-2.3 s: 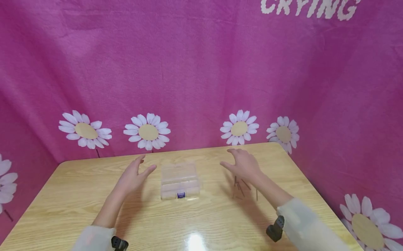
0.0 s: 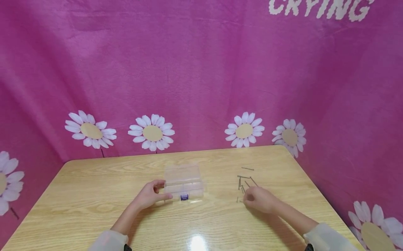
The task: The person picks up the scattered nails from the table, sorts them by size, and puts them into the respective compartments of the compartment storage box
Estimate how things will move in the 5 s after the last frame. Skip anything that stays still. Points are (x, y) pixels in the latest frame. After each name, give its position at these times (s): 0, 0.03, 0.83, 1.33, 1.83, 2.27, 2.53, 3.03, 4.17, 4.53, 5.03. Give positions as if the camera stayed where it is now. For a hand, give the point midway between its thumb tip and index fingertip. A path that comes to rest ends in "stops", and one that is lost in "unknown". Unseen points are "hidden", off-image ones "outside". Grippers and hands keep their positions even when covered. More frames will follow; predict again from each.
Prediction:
small thin nail: (241, 202) (241, 202) (233, 196) (228, 193) (213, 188) (198, 186) (189, 187) (176, 190) (173, 192) hidden hidden
right hand: (246, 199) (246, 199) (241, 196) (231, 192) (217, 187) (203, 185) (195, 185) (183, 188) (179, 188) (181, 187) (201, 180)

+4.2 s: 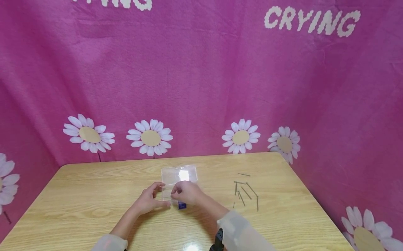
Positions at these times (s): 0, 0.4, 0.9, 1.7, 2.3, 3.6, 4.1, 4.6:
small thin nail: (234, 205) (234, 205) (234, 205) (234, 205) (234, 205) (225, 200) (210, 195) (197, 194)
right hand: (176, 192) (178, 191) (198, 185) (231, 191) (235, 200) (227, 196) (215, 192) (202, 192)

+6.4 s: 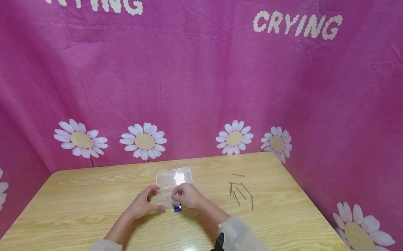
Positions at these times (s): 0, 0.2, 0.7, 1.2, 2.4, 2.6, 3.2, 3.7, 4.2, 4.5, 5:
right hand: (176, 194) (176, 195) (174, 195) (174, 197) (190, 189) (197, 186) (220, 184) (233, 190) (235, 194) stops

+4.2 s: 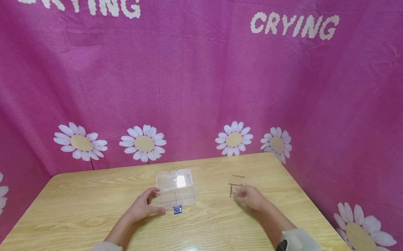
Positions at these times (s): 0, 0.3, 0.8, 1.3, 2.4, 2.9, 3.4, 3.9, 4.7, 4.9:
small thin nail: (234, 197) (234, 197) (233, 198) (233, 199) (218, 194) (208, 193) (199, 195) (191, 196) (177, 200) (175, 201)
right hand: (235, 195) (235, 196) (235, 196) (235, 196) (222, 193) (213, 191) (205, 192) (198, 193) (185, 198) (182, 198)

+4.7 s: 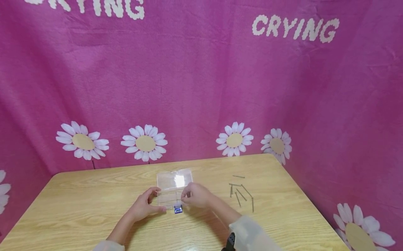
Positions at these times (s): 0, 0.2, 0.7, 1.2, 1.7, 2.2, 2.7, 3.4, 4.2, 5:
small thin nail: (178, 199) (176, 200) (171, 201) (169, 201) (169, 206) stops
right hand: (185, 197) (183, 198) (179, 198) (176, 198) (174, 197) (185, 191) (204, 182) (228, 174) (245, 172) (245, 176)

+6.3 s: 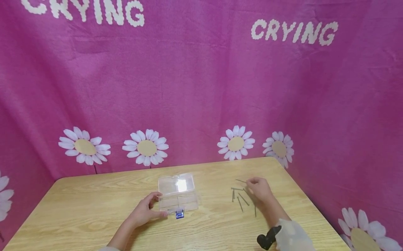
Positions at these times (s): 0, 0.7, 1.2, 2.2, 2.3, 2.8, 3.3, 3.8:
medium metal nail: (241, 181) (232, 180) (224, 181) (204, 186) (202, 186) (189, 190) (179, 194) (173, 197)
right hand: (247, 180) (239, 177) (231, 180) (212, 184) (210, 184) (198, 187) (188, 190) (183, 193)

